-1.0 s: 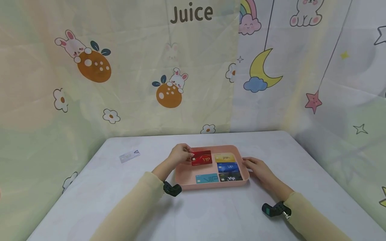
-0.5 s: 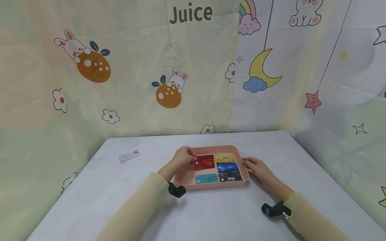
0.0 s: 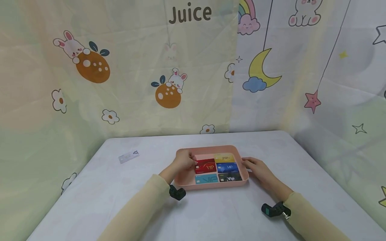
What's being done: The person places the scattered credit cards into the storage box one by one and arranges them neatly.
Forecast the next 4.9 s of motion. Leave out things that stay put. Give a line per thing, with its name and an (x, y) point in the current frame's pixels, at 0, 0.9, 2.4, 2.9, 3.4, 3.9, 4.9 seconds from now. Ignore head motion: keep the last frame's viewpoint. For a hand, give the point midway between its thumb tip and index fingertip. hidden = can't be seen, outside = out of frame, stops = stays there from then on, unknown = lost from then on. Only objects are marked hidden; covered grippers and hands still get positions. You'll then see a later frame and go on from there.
left hand: (198, 163) (198, 164) (184, 149) (171, 148) (159, 148) (145, 151) (121, 158)

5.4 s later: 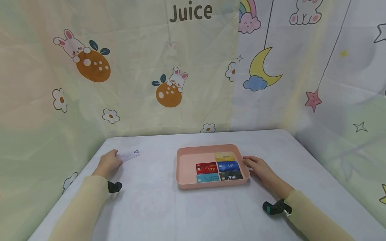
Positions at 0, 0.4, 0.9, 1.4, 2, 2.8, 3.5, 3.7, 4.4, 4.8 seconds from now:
pale lavender card: (130, 155) (130, 155) (130, 156) (131, 157) (133, 154) (141, 152) (153, 148) (157, 146) (172, 143) (180, 142)
left hand: (117, 158) (119, 157) (120, 160) (121, 161) (122, 157) (133, 151) (144, 147) (148, 145) (164, 141) (172, 141)

